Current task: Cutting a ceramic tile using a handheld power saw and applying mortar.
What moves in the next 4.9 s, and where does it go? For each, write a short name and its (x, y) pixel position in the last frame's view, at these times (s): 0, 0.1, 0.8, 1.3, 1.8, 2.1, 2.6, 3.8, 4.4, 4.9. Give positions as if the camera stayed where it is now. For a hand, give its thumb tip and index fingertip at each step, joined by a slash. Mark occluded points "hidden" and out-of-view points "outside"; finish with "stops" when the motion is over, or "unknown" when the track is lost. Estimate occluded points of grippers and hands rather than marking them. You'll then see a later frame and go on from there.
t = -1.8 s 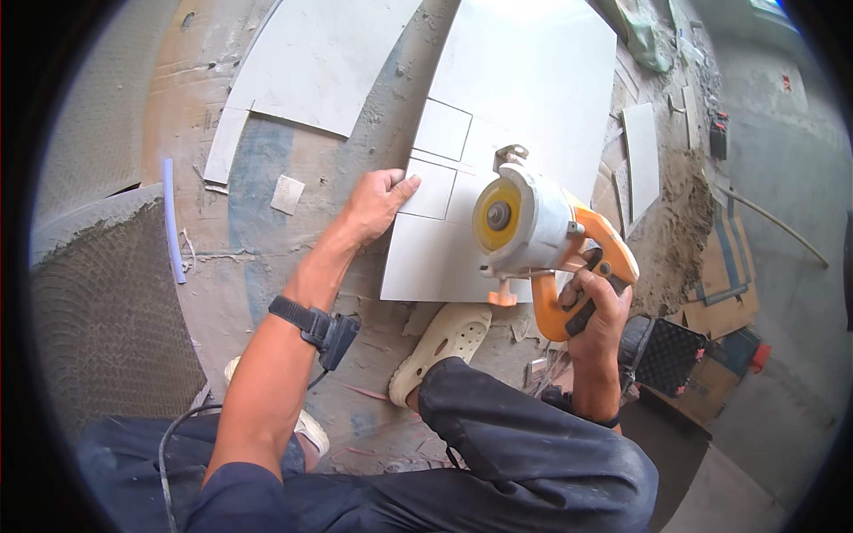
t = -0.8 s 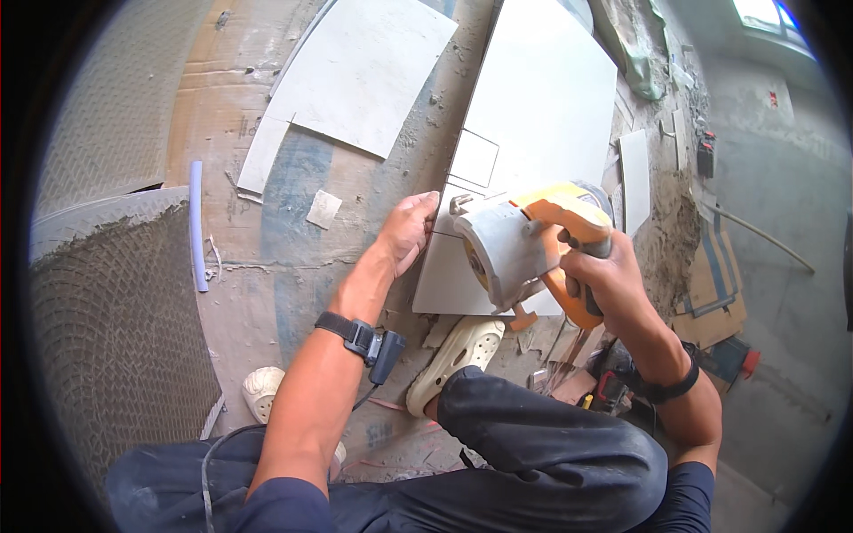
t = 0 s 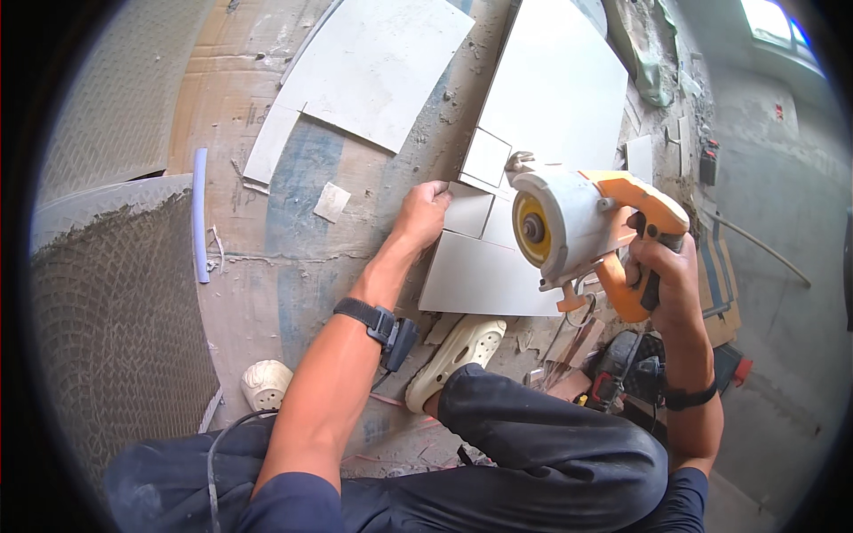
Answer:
orange and grey handheld power saw: (586, 229) (593, 226) (589, 230) (570, 235) (553, 192) (550, 190) (550, 192) (585, 202) (600, 244) (607, 313)
large white ceramic tile: (546, 147) (546, 147) (546, 147) (546, 147) (546, 147) (546, 147) (546, 147) (546, 147) (546, 147) (569, 192)
small square white tile piece: (467, 211) (467, 209) (413, 184) stops
small square white tile piece: (486, 157) (486, 157) (486, 157) (486, 157) (467, 147) (468, 147) (466, 149) (469, 151) (402, 132) (401, 133)
left hand: (450, 191)/(448, 188) (450, 192)/(448, 189) (449, 204)/(440, 204) (438, 226)/(431, 225) (455, 137)/(470, 146) (459, 139)/(473, 148) (457, 139)/(473, 148) (447, 140)/(457, 140) (384, 128)/(377, 119) (408, 216)/(400, 213)
right hand: (641, 246)/(631, 225) (647, 246)/(636, 223) (641, 249)/(632, 228) (626, 247)/(618, 228) (601, 196)/(597, 188) (598, 190)/(593, 184) (602, 188)/(596, 179) (641, 210)/(632, 193) (656, 263)/(647, 242) (646, 343)/(638, 326)

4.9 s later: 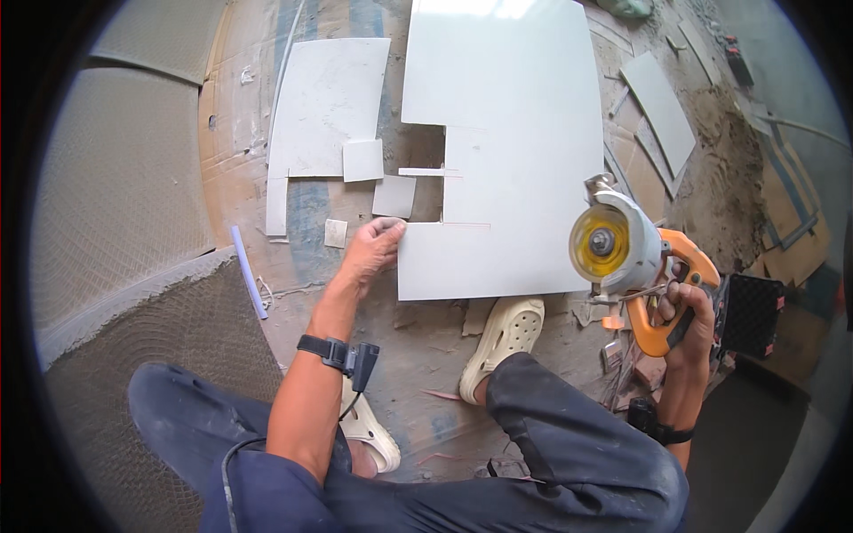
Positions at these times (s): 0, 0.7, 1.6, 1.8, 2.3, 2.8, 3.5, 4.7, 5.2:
orange and grey handheld power saw: (636, 260) (622, 305) (554, 226) (592, 242) (619, 290) (627, 285) (642, 278) stops
large white ceramic tile: (504, 144) (511, 164) (494, 131) (505, 137) (497, 143) (497, 143) (492, 131) (404, 195) (388, 220)
left hand: (399, 224)/(399, 224) (426, 243)/(423, 234) (429, 248)/(427, 240) (429, 246)/(426, 237) (339, 136)/(335, 132) (390, 59)/(374, 58) (411, 46)/(408, 45) (184, 154)/(186, 130) (170, 166)/(175, 144)
right hand: (686, 286)/(676, 266) (653, 331)/(648, 322) (606, 239)/(597, 216) (643, 255)/(633, 240) (655, 314)/(652, 309) (672, 307)/(663, 299) (585, 227)/(577, 234) (524, 213)/(516, 228) (516, 239)/(514, 239)

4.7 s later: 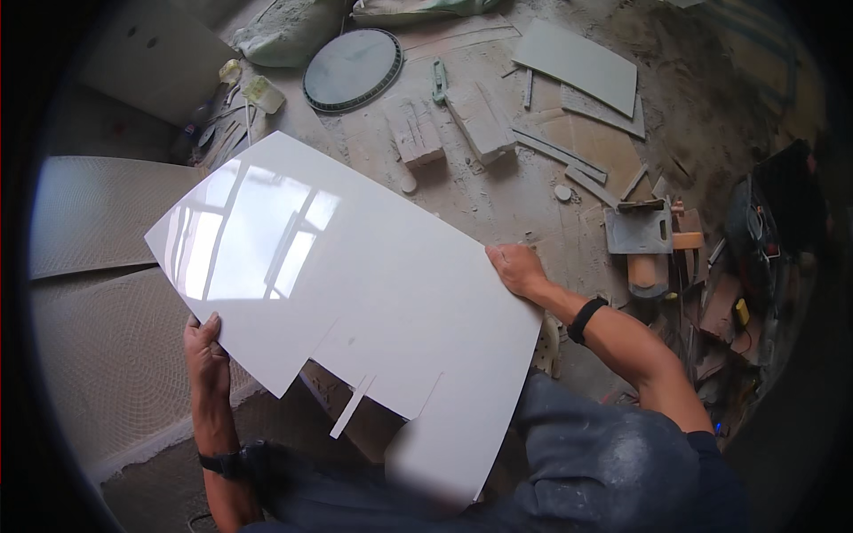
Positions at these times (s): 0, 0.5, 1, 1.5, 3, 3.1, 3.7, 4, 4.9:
large white ceramic tile: (367, 286) (360, 309) (366, 311) (356, 258) (420, 246) (422, 247) (421, 250) (425, 247) (428, 249)
left hand: (214, 315)/(213, 300) (209, 324)/(209, 310) (203, 295)/(206, 286) (174, 235)/(203, 221) (276, 232)/(257, 242) (278, 234)/(260, 243) (280, 247)/(263, 261) (282, 247)/(262, 258) (466, 263)/(461, 201)
right hand: (490, 247)/(498, 261) (492, 273)/(498, 272) (540, 391)/(523, 372) (557, 357)/(554, 331) (565, 185)/(565, 190) (564, 185)/(566, 190) (550, 176)/(557, 180) (555, 173)/(557, 178) (696, 210)/(702, 204)

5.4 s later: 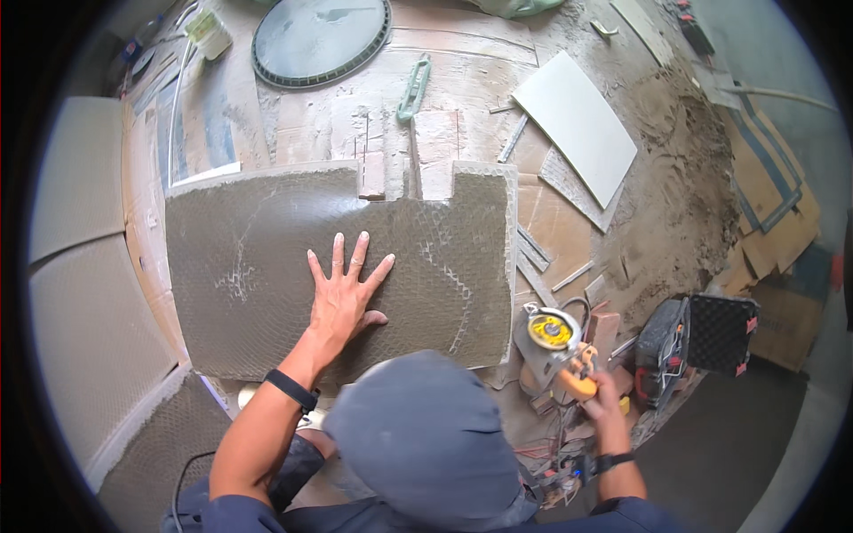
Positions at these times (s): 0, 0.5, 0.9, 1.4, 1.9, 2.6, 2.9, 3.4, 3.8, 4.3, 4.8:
orange and grey handheld power saw: (557, 353) (574, 284) (513, 192) (505, 184) (503, 186) (499, 189) (500, 188) (452, 184) (440, 185) stops
right hand: (588, 373)/(580, 358) (627, 317)/(621, 284) (553, 201)/(555, 190) (548, 197)/(552, 192) (544, 200)/(546, 194) (540, 201)/(543, 196) (542, 202)/(546, 197) (498, 192)/(501, 183) (484, 191)/(487, 183) stops

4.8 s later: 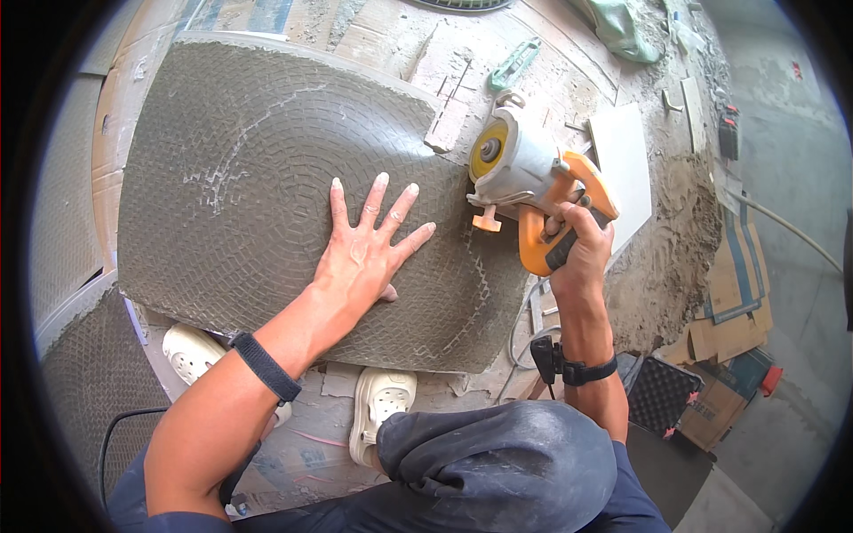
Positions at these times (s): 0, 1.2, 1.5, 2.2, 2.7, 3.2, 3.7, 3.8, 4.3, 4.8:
orange and grey handheld power saw: (532, 176) (541, 180) (539, 180) (539, 180) (537, 181) (562, 182) (497, 153) (495, 150) stops
right hand: (568, 205)/(570, 199) (575, 207)/(578, 199) (574, 207)/(577, 201) (573, 207)/(578, 201) (570, 208)/(574, 201) (594, 216)/(600, 208) (538, 177)/(545, 170) (539, 173)/(543, 169) (534, 173)/(539, 165) (539, 168)/(543, 165)

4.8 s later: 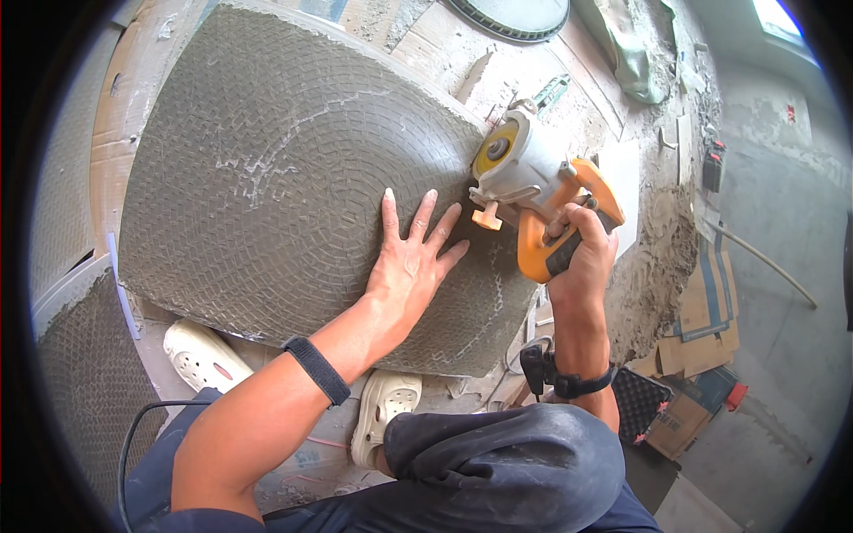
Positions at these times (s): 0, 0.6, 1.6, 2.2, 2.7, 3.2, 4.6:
orange and grey handheld power saw: (536, 181) (529, 186) (590, 304) (568, 340) (561, 343) (554, 364) (512, 451)
large white ceramic tile: (344, 203) (344, 203) (344, 203) (337, 225) (326, 216) (326, 214) (337, 286)
right hand: (573, 207)/(575, 204) (566, 210)/(569, 193) (618, 340)/(617, 326) (591, 373)/(589, 360) (582, 380)/(580, 364) (573, 404)/(570, 391) (505, 482)/(502, 473)

